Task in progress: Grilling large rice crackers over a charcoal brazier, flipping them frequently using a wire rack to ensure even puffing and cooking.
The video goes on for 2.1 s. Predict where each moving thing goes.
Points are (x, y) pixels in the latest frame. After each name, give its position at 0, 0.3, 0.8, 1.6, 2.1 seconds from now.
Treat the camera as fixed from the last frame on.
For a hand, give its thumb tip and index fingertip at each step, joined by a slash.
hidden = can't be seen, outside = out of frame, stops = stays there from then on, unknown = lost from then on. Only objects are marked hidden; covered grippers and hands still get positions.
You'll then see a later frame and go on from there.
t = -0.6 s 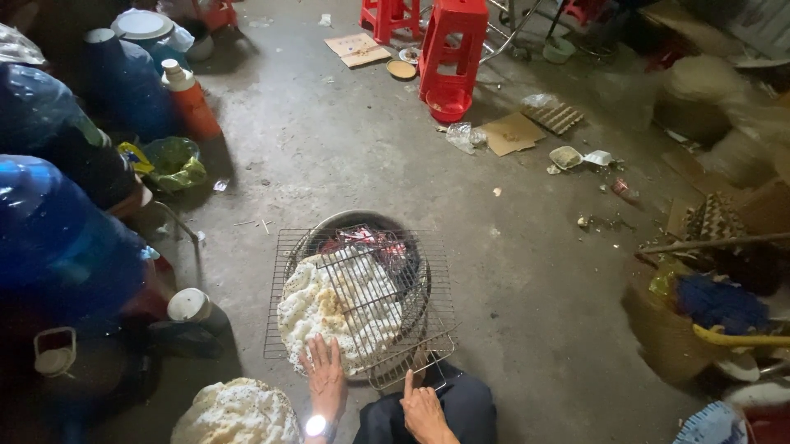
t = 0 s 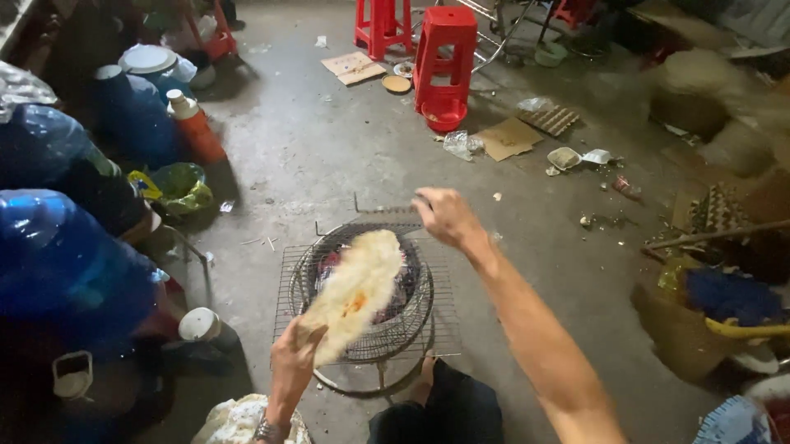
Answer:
large white rice cracker: (354, 295) (350, 315) stops
wire rack with handle: (383, 220) (377, 233) (382, 314) (387, 320) (386, 323)
left hand: (324, 334)/(319, 320) (324, 357)/(326, 354) (349, 374)/(346, 373) (342, 397)/(322, 363) (337, 389)/(336, 348)
right hand: (418, 206)/(413, 202) (395, 227)/(400, 235) (398, 402)/(401, 370) (402, 413)/(405, 383) (401, 416)/(405, 387)

